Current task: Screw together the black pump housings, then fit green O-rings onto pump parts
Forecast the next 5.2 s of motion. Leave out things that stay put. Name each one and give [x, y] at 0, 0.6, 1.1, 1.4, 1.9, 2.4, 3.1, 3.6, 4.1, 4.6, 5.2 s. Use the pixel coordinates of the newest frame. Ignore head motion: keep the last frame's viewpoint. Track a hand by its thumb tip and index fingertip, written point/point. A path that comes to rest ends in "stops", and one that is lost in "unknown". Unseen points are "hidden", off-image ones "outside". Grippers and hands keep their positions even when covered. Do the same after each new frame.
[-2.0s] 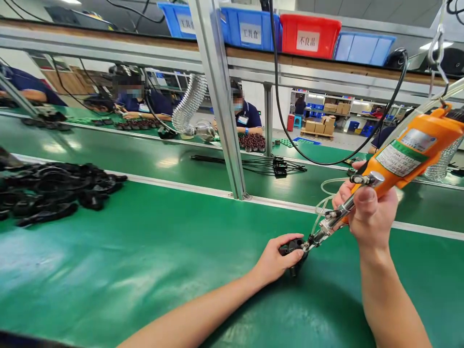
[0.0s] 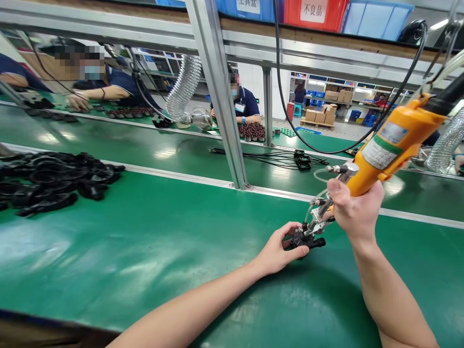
orange electric screwdriver: [377, 159] [396, 162] [411, 159] [398, 163] [394, 164] [361, 170] [413, 161] [373, 169] [403, 174] [397, 211] [415, 164]
black pump housing: [302, 243] [297, 241] [298, 244] [299, 243] [299, 243] [299, 246] [300, 244] [303, 244] [291, 228] [267, 199] [267, 199]
black pump housing: hidden hidden hidden hidden hidden [156, 224] [156, 224] [156, 224] [156, 224] [159, 232] [300, 244]
left hand: [309, 251]/[305, 232] [303, 246]/[291, 232] [306, 252]/[304, 216] [308, 253]/[311, 226] [308, 253]/[311, 226] [309, 253]/[312, 228] [308, 245]/[287, 233] [310, 247]/[288, 234] [298, 228]/[281, 218] [175, 225]/[171, 216] [305, 243]/[298, 234]
right hand: [328, 177]/[345, 177] [349, 172]/[366, 166] [356, 177]/[370, 163] [343, 180]/[359, 163] [342, 182]/[358, 177] [317, 184]/[339, 188] [359, 174]/[374, 165] [326, 185]/[348, 195] [355, 179]/[372, 172] [412, 176]/[415, 172] [362, 178]/[377, 161]

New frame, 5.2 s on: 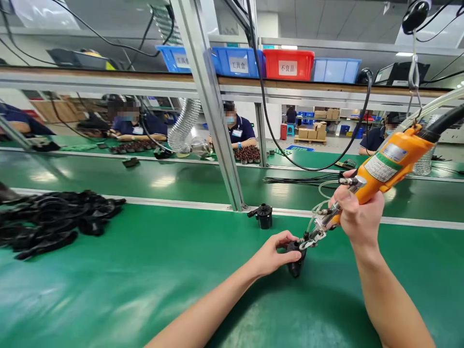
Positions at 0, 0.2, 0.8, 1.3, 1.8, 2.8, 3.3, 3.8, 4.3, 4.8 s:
orange electric screwdriver: [373, 176] [360, 175] [334, 177] [332, 181] [365, 177] [358, 183] [368, 185] [382, 188] [354, 185] [330, 187]
black pump housing: [295, 258] [295, 257] [292, 254] [295, 258] [297, 258] [296, 256] [311, 250] stops
black pump housing: hidden hidden hidden hidden hidden [77, 274] [121, 267] [286, 280] [288, 271] [282, 269]
left hand: [302, 257]/[295, 249] [303, 256]/[295, 251] [303, 256]/[300, 247] [304, 257]/[294, 251] [301, 269]/[300, 247] [300, 263]/[287, 246] [148, 249]/[143, 240] [297, 276]/[295, 261] [304, 271]/[301, 261] [302, 268]/[299, 265]
right hand: [335, 191]/[349, 175] [325, 188]/[339, 176] [302, 194]/[318, 189] [304, 191]/[320, 186] [329, 190]/[341, 179] [324, 188]/[339, 181] unknown

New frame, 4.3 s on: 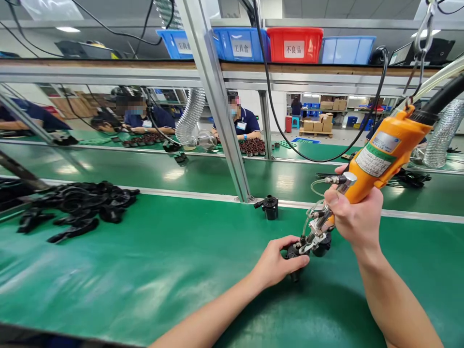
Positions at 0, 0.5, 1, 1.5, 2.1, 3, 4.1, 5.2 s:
orange electric screwdriver: [366, 174] [339, 176] [397, 170] [374, 174] [345, 183] [397, 172] [355, 179] hidden
black pump housing: [295, 260] [291, 259] [295, 261] [296, 261] [294, 262] [281, 264] [292, 266] [253, 228]
left hand: [310, 260]/[307, 250] [308, 258]/[305, 254] [299, 262]/[302, 243] [306, 270]/[302, 247] [306, 269]/[303, 247] [285, 258]/[281, 237] [305, 273]/[304, 244] [170, 223]/[164, 223]
right hand: [323, 190]/[339, 178] [300, 196]/[318, 192] [344, 186]/[362, 177] [330, 193]/[346, 175] [308, 201]/[323, 198] [361, 183]/[373, 171] [308, 202]/[326, 190] unknown

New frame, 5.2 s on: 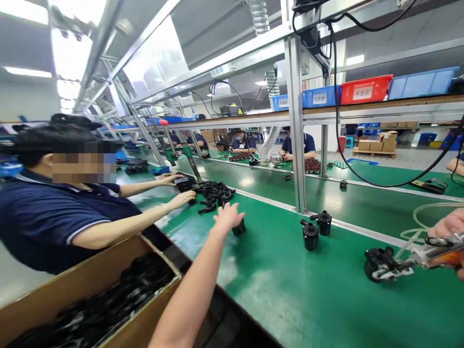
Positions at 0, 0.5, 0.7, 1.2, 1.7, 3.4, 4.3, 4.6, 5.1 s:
orange electric screwdriver: hidden outside [461, 207] [440, 202] [401, 201] [412, 203] [427, 203] [401, 205] [439, 202]
black pump housing: [238, 225] [341, 277] [347, 279] [347, 277] [348, 277] hidden [345, 275] [345, 276] [344, 271]
left hand: [258, 212]/[253, 212] [348, 280]/[343, 270] [359, 279]/[352, 273] stops

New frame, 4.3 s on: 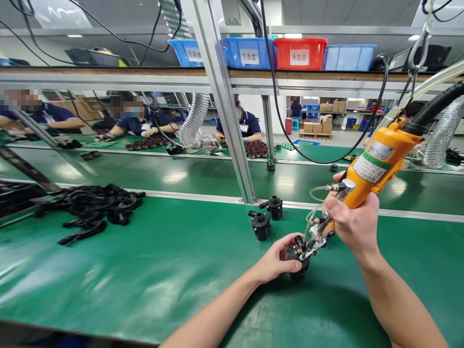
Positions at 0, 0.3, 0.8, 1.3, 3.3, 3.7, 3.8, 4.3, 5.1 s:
orange electric screwdriver: [362, 179] [342, 184] [370, 176] [372, 177] hidden hidden [381, 180] [356, 178] [399, 176]
black pump housing: [298, 261] [297, 262] [297, 258] [296, 258] [296, 226] stops
black pump housing: hidden hidden hidden hidden [135, 262] [265, 265] [292, 265] [304, 261] [303, 261]
left hand: [304, 269]/[307, 237] [304, 269]/[307, 241] [304, 261]/[288, 244] [307, 267]/[300, 246] [133, 242]/[122, 240] [270, 276]/[264, 254] [302, 272]/[290, 256] [315, 264]/[305, 254] [306, 268]/[302, 247]
right hand: [322, 199]/[338, 182] [306, 203]/[321, 200] [328, 193]/[343, 180] [333, 191]/[347, 178] unknown

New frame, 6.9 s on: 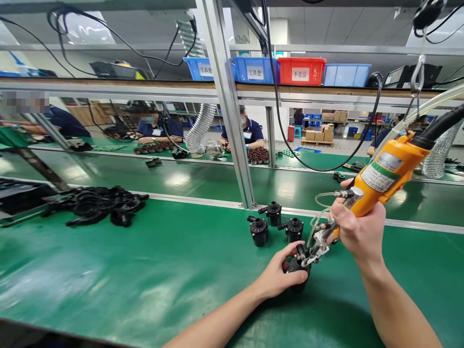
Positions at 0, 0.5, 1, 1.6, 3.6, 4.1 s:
orange electric screwdriver: [371, 187] [353, 189] [344, 189] [380, 185] [396, 191] [365, 188]
black pump housing: [299, 270] [297, 269] [299, 270] [294, 268] [298, 243] [298, 243]
left hand: [309, 277]/[307, 245] [309, 278]/[309, 251] [307, 273]/[300, 249] [306, 277]/[300, 257] [301, 287]/[306, 268] [306, 278]/[306, 266]
right hand: [329, 205]/[345, 188] [314, 208]/[329, 199] [313, 203]/[327, 196] [337, 199]/[353, 183] [353, 207]/[361, 193] [324, 207]/[338, 195]

